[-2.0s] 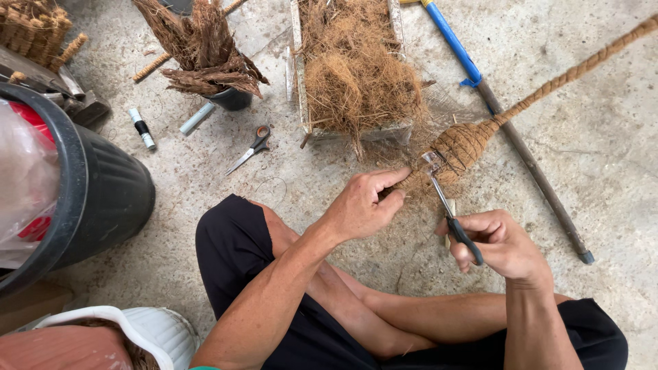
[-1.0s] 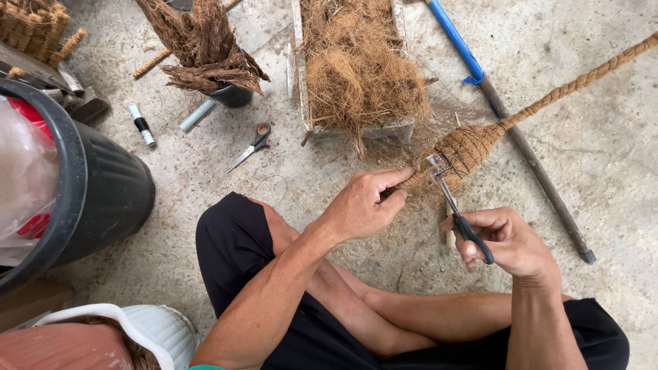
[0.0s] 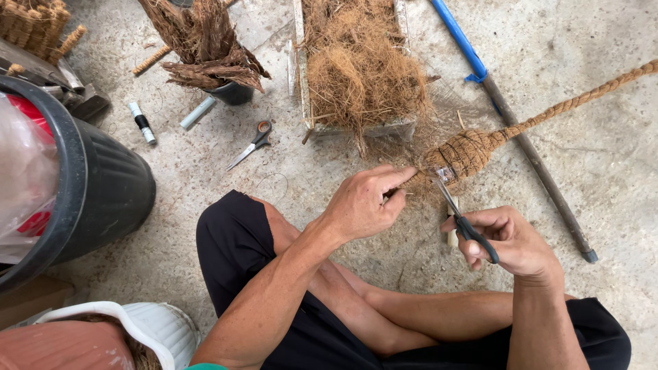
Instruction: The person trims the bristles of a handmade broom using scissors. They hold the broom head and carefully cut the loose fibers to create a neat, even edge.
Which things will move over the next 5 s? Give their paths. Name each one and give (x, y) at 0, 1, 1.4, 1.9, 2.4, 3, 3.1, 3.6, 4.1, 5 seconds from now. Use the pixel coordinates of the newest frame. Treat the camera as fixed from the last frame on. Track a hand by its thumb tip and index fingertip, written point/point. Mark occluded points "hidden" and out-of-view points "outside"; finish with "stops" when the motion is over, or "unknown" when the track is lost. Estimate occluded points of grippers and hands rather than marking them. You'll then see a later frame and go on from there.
right hand: (466, 247)/(448, 227) (460, 243)/(446, 225) (459, 239)/(444, 221) (463, 234)/(446, 216) (459, 244)/(444, 225) (457, 239)/(442, 223) (459, 240)/(442, 223) (462, 238)/(443, 222) (455, 229)/(442, 217) (452, 230)/(441, 219)

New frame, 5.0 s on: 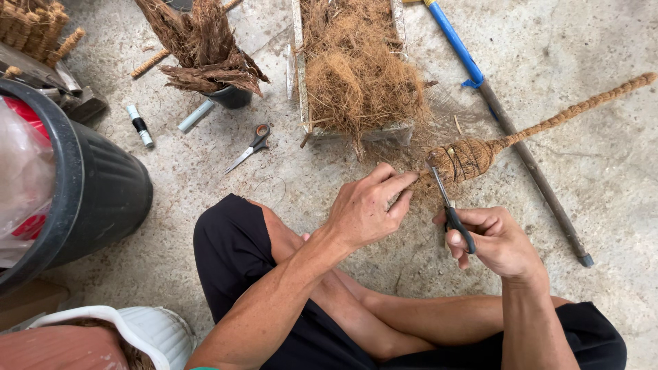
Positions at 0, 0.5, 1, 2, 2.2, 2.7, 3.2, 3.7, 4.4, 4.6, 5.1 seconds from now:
right hand: (450, 232)/(438, 221) (455, 240)/(436, 224) (453, 232)/(440, 218) (463, 232)/(441, 219) (462, 232)/(443, 219) (455, 232)/(442, 221) (454, 232)/(441, 221) (473, 240)/(445, 225) (459, 230)/(445, 218) (470, 235)/(446, 222) (469, 233)/(445, 221)

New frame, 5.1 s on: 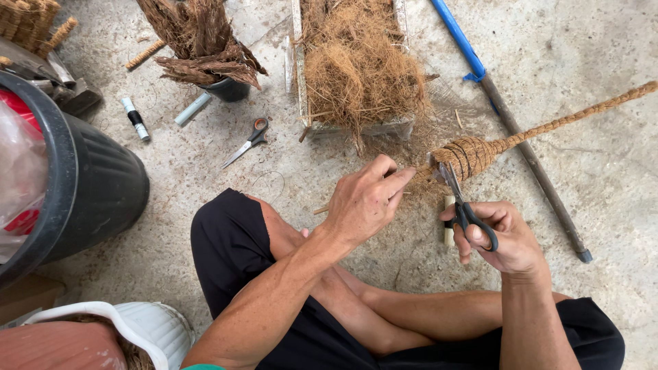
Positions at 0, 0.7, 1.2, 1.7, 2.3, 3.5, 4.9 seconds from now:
handmade coir-wrapped broom: (467, 156) (467, 154) (466, 151) (468, 154) (469, 156) (473, 155) (462, 141)
left hand: (404, 188)/(413, 173) (403, 185)/(413, 171) (399, 182)/(411, 167) (394, 184)/(412, 168) (394, 181)/(413, 167) (408, 182)/(414, 169) (404, 175)/(403, 161)
right hand: (471, 229)/(447, 217) (467, 230)/(445, 217) (462, 232)/(448, 217) (468, 235)/(452, 218) (465, 232)/(449, 218) (466, 232)/(446, 215) (453, 231)/(441, 215)

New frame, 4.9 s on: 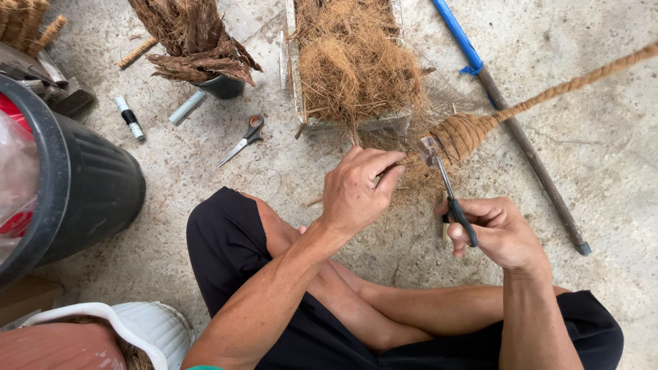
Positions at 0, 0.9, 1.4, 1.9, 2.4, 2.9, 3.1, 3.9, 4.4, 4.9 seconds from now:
handmade coir-wrapped broom: (460, 136) (425, 101) (464, 146) (469, 152) (467, 154) (464, 161) (463, 160) (455, 154) (447, 126) (468, 148)
black-handled scissors: (452, 199) (433, 196) (446, 202) (455, 199) (453, 200) (453, 199) (450, 198) (444, 204) (453, 205) (453, 209)
left hand: (401, 171)/(401, 156) (403, 164)/(414, 157) (412, 182)/(422, 182) (413, 185)/(421, 182) (411, 185)/(417, 179) (410, 188)/(415, 182) (409, 187)/(414, 183) (404, 183)/(409, 179) (411, 173)/(420, 179) (417, 186)/(428, 194)
right hand: (452, 226)/(440, 210) (421, 227)/(418, 197) (456, 232)/(432, 215) (470, 227)/(440, 213) (457, 228)/(444, 212) (458, 227)/(441, 211) (452, 228)/(441, 212) (446, 234)/(435, 215) (462, 238)/(438, 216) (471, 244)/(440, 224)

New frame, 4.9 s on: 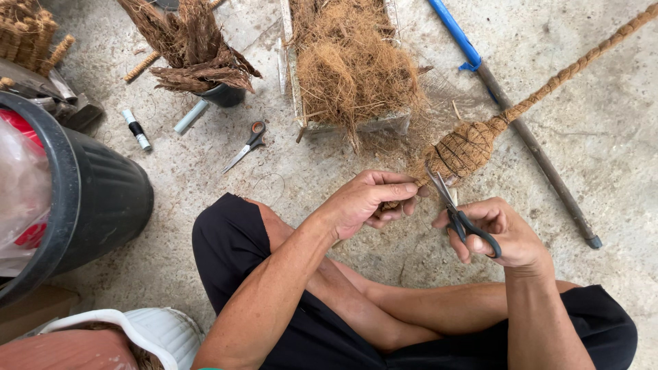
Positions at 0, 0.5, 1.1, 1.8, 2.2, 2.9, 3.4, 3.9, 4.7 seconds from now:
handmade coir-wrapped broom: (464, 148) (469, 157) (467, 158) (466, 161) (462, 154) (394, 111) (372, 111) (361, 120) (337, 121)
black-handled scissors: (452, 210) (456, 209) (451, 208) (450, 205) (446, 210) (437, 183) (441, 181) (448, 178) (510, 186)
left hand: (414, 188)/(426, 196) (417, 194)/(426, 201) (416, 194)/(423, 201) (417, 195)/(421, 204) (413, 191)/(422, 191) (404, 166)/(417, 157) (395, 163)/(405, 150) (368, 143)/(348, 112) (337, 142)/(318, 113)
right hand: (470, 245)/(441, 225) (474, 244)/(444, 223) (460, 242)/(443, 227) (455, 237)/(442, 224) (450, 242)/(434, 225) (418, 201)/(420, 174) (418, 200)/(421, 176) (422, 196)/(430, 168) (489, 199)/(512, 195)

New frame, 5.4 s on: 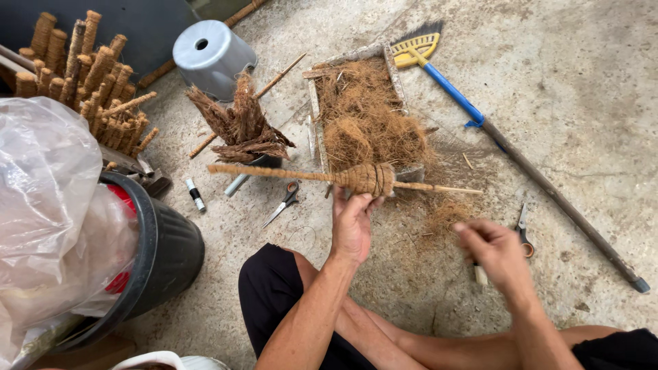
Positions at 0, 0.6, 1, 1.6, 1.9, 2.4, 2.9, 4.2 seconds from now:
handmade coir-wrapped broom: (367, 179) (455, 198) (415, 213) (352, 183) (355, 182) (371, 176) (383, 180) (392, 192)
tuft of loose coconut fiber: hidden hidden hidden (382, 143) (411, 114) (440, 137) (380, 167) (399, 187)
left hand: (367, 198)/(355, 178) (441, 253)/(433, 238) (439, 235)/(415, 189) (360, 170)/(354, 165) (364, 169)/(357, 163) (386, 179)/(377, 160) (398, 192)/(378, 156) (386, 190)/(397, 171)
right hand: (458, 230)/(457, 235) (521, 208)/(507, 209) (466, 197)/(455, 192) (383, 145)/(390, 132) (412, 122)/(413, 111) (442, 143)/(447, 128) (391, 185)/(381, 169) (398, 212)/(406, 193)

